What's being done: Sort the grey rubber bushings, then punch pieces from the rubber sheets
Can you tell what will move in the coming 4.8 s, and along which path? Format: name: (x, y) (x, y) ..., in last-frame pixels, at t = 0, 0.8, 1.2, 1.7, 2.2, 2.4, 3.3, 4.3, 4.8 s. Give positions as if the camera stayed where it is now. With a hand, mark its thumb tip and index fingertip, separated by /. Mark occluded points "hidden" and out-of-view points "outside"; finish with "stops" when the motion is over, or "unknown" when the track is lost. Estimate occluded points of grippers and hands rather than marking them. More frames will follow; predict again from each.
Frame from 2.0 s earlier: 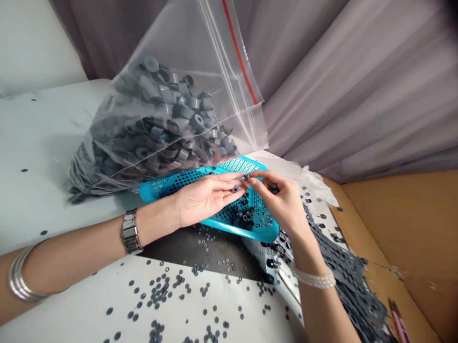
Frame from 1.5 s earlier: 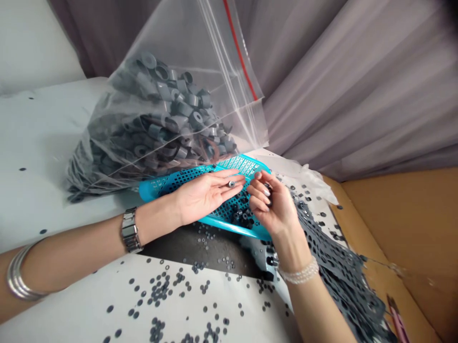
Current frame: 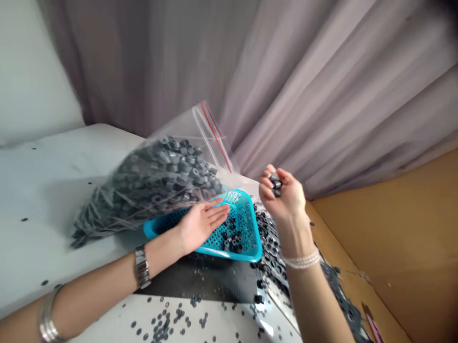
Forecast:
grey rubber bushing: hidden hidden (260, 286) (239, 246) (260, 192) (264, 171) (257, 251) hidden hidden
right hand: (273, 167)/(269, 168) (278, 254)/(274, 256) (261, 287)/(259, 284) (243, 250)/(243, 237) (261, 199)/(265, 191) (267, 178)/(271, 172) (262, 249)/(272, 239) (224, 248)/(221, 221) (235, 212)/(234, 210)

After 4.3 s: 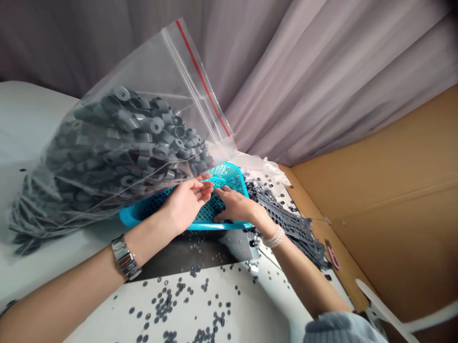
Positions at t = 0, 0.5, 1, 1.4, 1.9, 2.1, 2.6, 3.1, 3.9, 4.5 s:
grey rubber bushing: hidden hidden hidden hidden (221, 195) (222, 195) (238, 188) (233, 187) hidden hidden
left hand: (205, 187)/(209, 175) (202, 182)/(206, 177) (203, 180)/(207, 177) (210, 183)/(219, 176) stops
right hand: (217, 221)/(212, 197) (227, 186)/(225, 184) (214, 189)/(206, 191) (238, 184)/(234, 182) (224, 202)/(222, 193) (225, 200)/(222, 195) (243, 186)/(242, 185) (235, 190)/(241, 184) (230, 190)/(227, 183) (227, 190)/(225, 190)

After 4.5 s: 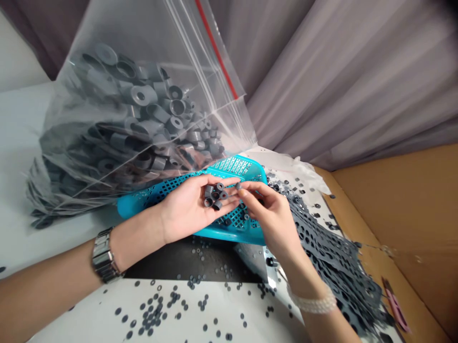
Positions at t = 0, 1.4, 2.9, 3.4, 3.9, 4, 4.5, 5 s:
grey rubber bushing: hidden hidden (249, 186) (242, 188) (279, 181) (282, 182) hidden hidden
right hand: (241, 190)/(239, 190) (232, 204)/(227, 191) (252, 189)/(255, 195) (247, 195)/(244, 188) (284, 183)/(283, 181) (286, 187)/(284, 184) (247, 195)/(245, 194) (226, 212)/(221, 200)

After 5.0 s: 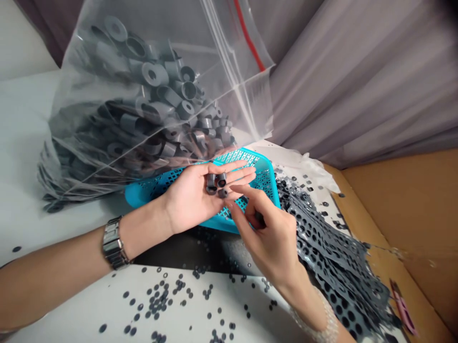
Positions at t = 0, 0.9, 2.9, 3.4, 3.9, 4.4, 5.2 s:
handful of grey rubber bushings: (216, 184) (217, 184) (217, 185) (215, 185) (215, 184) (203, 179) (223, 187)
grey rubber bushing: (222, 179) (224, 181) (225, 188) (252, 180) hidden hidden hidden
left hand: (228, 170)/(244, 161) (230, 171)/(243, 165) (230, 173)/(244, 160) (225, 171)/(240, 168) (224, 170)/(238, 167) (209, 165)/(215, 156) (229, 188)/(242, 163)
right hand: (234, 205)/(229, 192) (276, 186)/(264, 196) (229, 195)/(223, 185) (255, 182)/(266, 195) (258, 172)/(257, 186) (230, 183)/(226, 180) (284, 166)/(277, 177)

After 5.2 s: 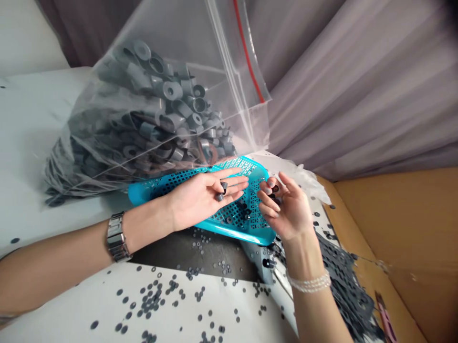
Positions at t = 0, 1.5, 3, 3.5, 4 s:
left hand: (226, 193)/(240, 170) (229, 192)/(242, 173) (226, 198)/(250, 184) (227, 184)/(243, 180) (220, 162)/(239, 163)
right hand: (278, 175)/(272, 185) (277, 182)/(267, 186) (238, 199)/(232, 188) (258, 188)/(249, 187) (234, 192)/(229, 191)

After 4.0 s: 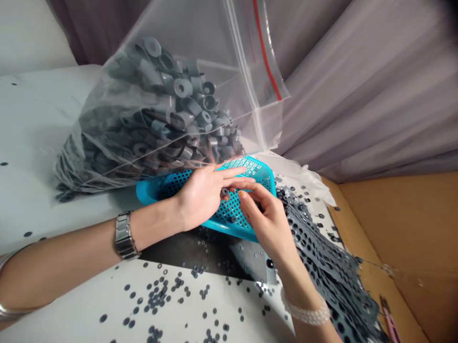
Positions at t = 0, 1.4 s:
left hand: (227, 161)/(245, 162) (246, 234)/(242, 220)
right hand: (241, 192)/(235, 191) (305, 86)/(302, 95)

